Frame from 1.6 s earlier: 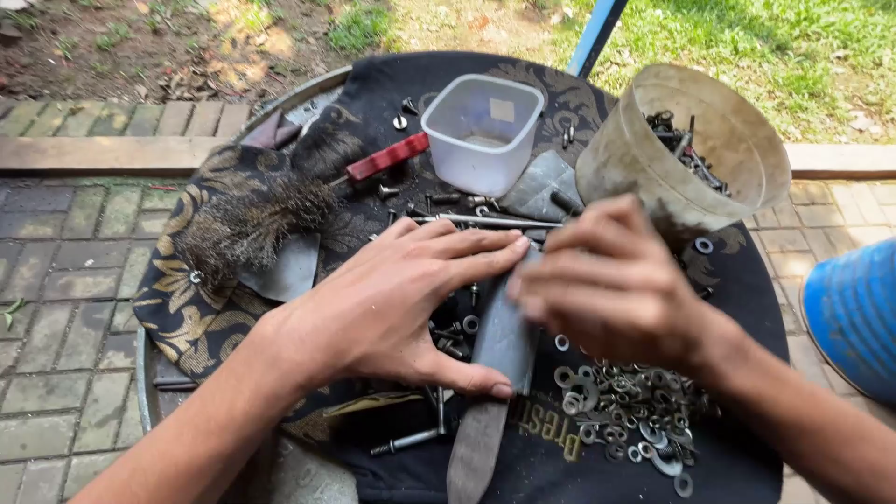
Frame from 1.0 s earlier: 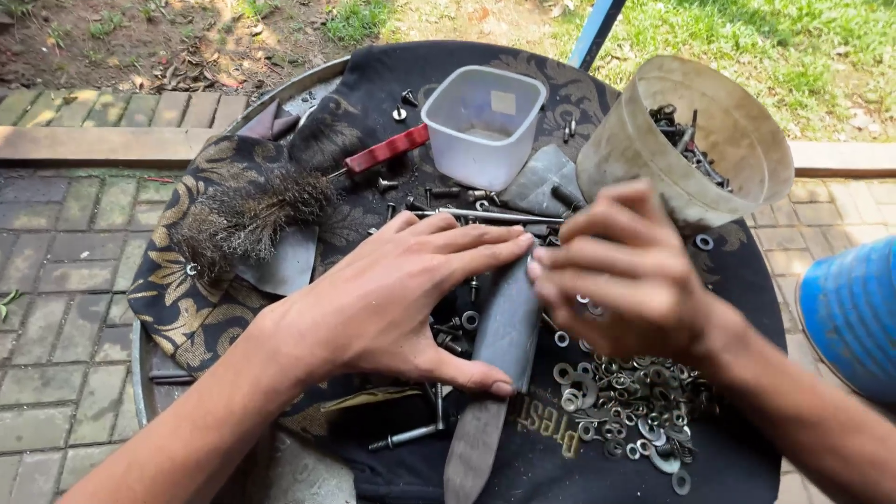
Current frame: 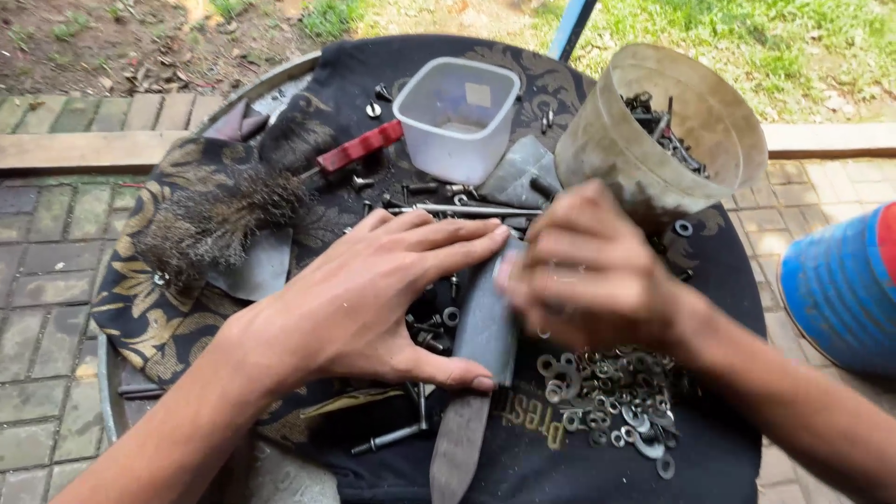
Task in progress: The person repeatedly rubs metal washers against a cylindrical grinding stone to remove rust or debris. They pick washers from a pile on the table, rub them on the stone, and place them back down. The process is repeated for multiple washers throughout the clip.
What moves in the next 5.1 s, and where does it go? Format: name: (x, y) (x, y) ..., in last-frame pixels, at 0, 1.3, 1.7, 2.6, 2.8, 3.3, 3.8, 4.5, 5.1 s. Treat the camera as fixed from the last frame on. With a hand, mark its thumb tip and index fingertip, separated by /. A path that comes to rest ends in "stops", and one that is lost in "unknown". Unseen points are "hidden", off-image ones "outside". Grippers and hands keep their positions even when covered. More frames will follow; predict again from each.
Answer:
small dark metal washer: hidden (500, 285) (507, 275) (516, 274) hidden hidden hidden hidden (563, 398)
right hand: (507, 291)/(518, 283) (513, 311)/(504, 295) (510, 270)/(516, 239) (518, 276)/(516, 268) (520, 296)/(497, 282) (511, 300)/(496, 280) (518, 297)/(501, 269) (515, 358)/(496, 330) (574, 401)/(562, 389)

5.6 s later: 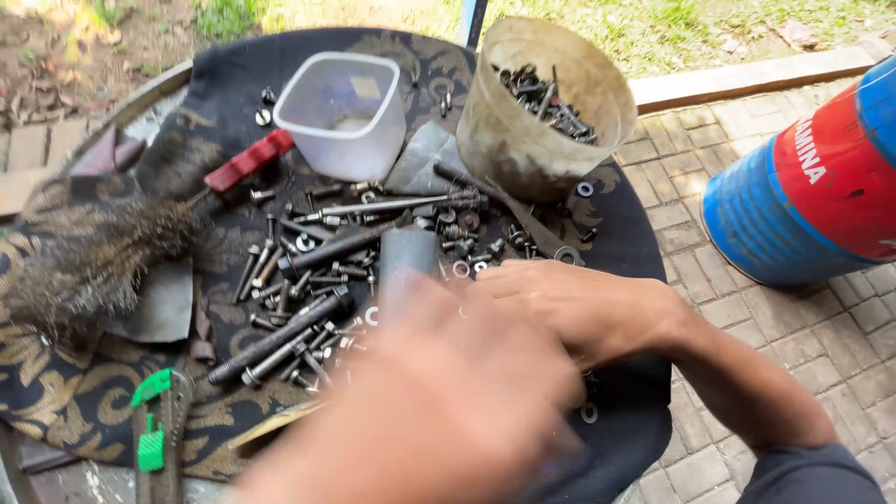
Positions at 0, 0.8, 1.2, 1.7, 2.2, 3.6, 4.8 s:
left hand: (582, 432)/(547, 383) (556, 272)/(515, 286) (436, 244)/(434, 230) (431, 246)/(427, 229) stops
right hand: (507, 375)/(461, 355) (539, 318)/(555, 296) (554, 375)/(565, 351) (574, 306)/(561, 294) (558, 350)/(571, 337) (593, 292)/(591, 290) (573, 294)/(586, 298)

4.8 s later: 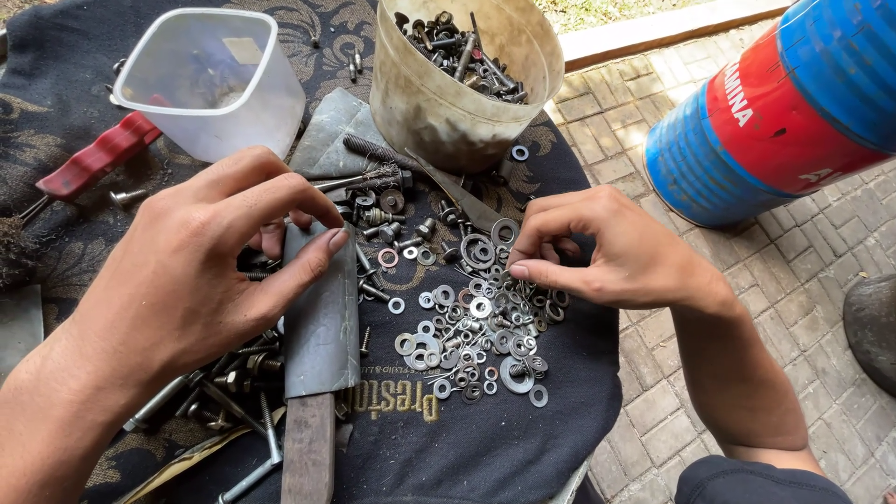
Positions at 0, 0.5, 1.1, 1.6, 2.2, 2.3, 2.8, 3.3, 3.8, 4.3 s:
small silver metal washer: (510, 267) (317, 274) (296, 283) (304, 251) (315, 202) (313, 199) (311, 197) (322, 209) stops
left hand: (332, 243)/(332, 232) (312, 232)/(310, 207) (316, 228)/(297, 231) (307, 226)/(294, 229) (334, 222)/(308, 224) (324, 215)/(308, 220) (326, 206)/(320, 227) (323, 224)/(320, 238) (328, 215)/(313, 249) (329, 225)/(316, 253)
right hand: (508, 275)/(522, 278) (321, 274)/(317, 265) (326, 269)/(309, 259) (319, 294)/(306, 270) (335, 190)/(336, 189) (339, 188)/(333, 187) (340, 190)/(336, 188) (353, 195)/(352, 198) (357, 209)/(358, 199) (354, 213)/(358, 202)

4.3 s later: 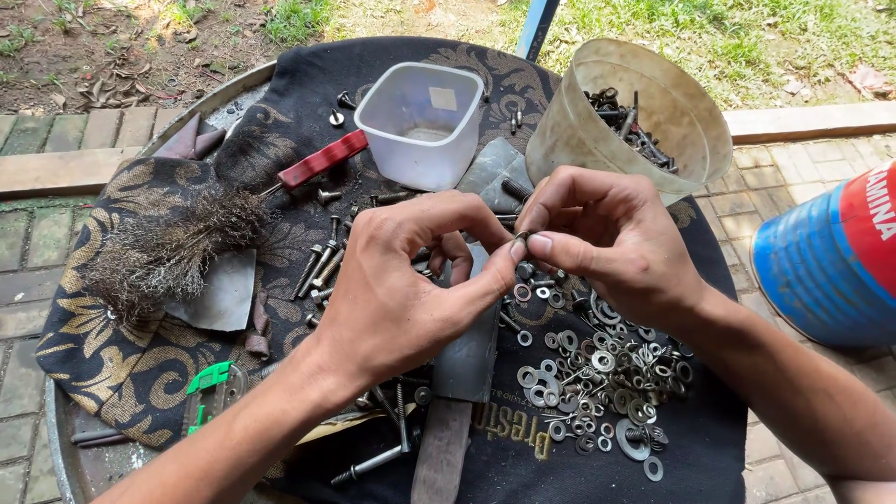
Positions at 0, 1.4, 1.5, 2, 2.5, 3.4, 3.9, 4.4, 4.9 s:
small silver metal washer: (524, 237) (520, 230) (519, 232) (523, 241) (523, 240) (518, 240) (512, 240) (504, 227) (512, 230)
right hand: (527, 244)/(527, 236) (539, 238)/(526, 226) (536, 241)/(526, 231) (534, 247)/(530, 236) (537, 245)/(532, 238) (588, 220)/(583, 228) (522, 238)/(520, 234) (526, 220)/(515, 214) (522, 240)/(525, 224)

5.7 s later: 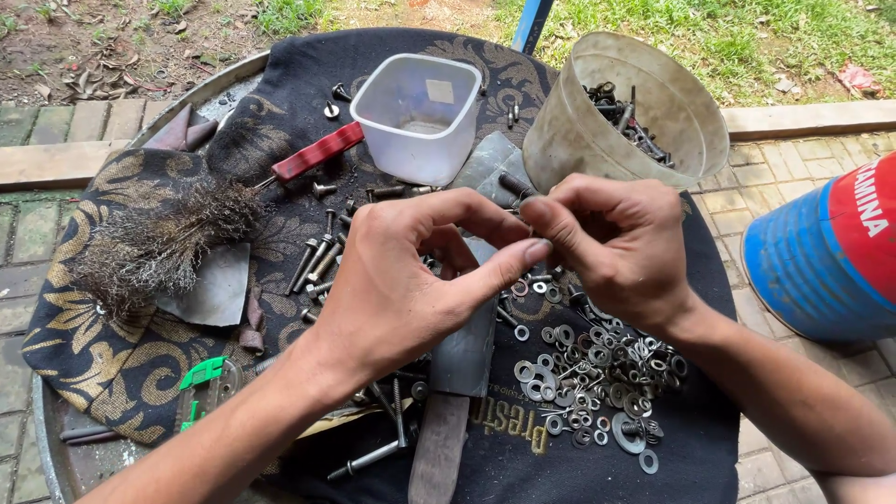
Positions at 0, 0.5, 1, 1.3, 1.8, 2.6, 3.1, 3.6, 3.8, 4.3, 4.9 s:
small silver metal washer: (515, 219) (511, 214) (512, 214) (513, 214) (489, 255) (462, 294) (461, 295) hidden hidden hidden hidden
left hand: (545, 253)/(529, 251) (513, 221)/(509, 244) (513, 221)/(516, 258) (508, 213)/(512, 241) (455, 223)/(451, 231) (482, 252)/(429, 256) (480, 253)/(430, 258) (477, 251)/(434, 259) (478, 248)/(442, 260) (475, 247)/(435, 257) (475, 251)/(434, 256)
right hand: (526, 207)/(535, 241) (532, 214)/(584, 258) (548, 198)/(599, 253) (512, 248)/(537, 214) (481, 265)/(497, 256) (488, 302)/(461, 296) (485, 306)/(462, 295) (478, 382)/(461, 360) (490, 346)/(474, 312) (497, 286)/(484, 281) (457, 342)/(515, 354)

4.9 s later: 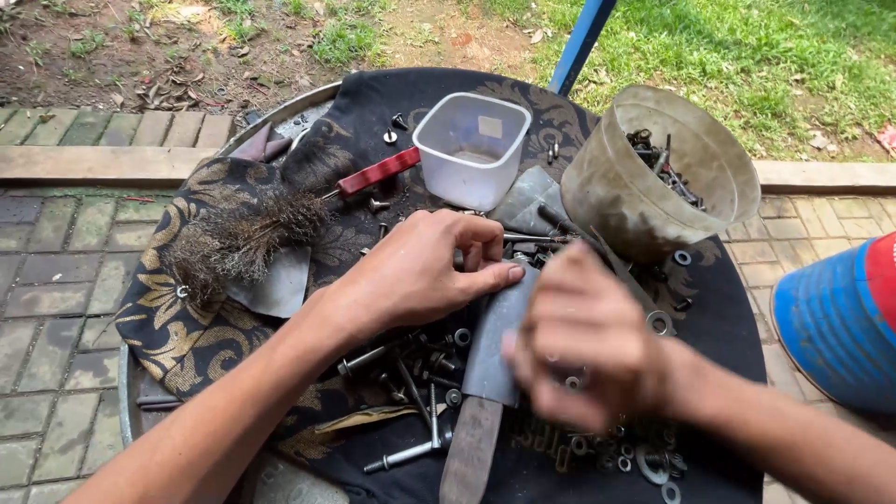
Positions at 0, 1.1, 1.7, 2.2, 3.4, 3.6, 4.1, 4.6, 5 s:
right hand: (508, 352)/(558, 369) (492, 376)/(551, 393) (500, 389)/(559, 404) (507, 384)/(562, 393) (515, 286)/(552, 302) (503, 365)/(550, 383) (497, 402)/(524, 398) (498, 383)/(553, 402) (507, 325)/(543, 340)

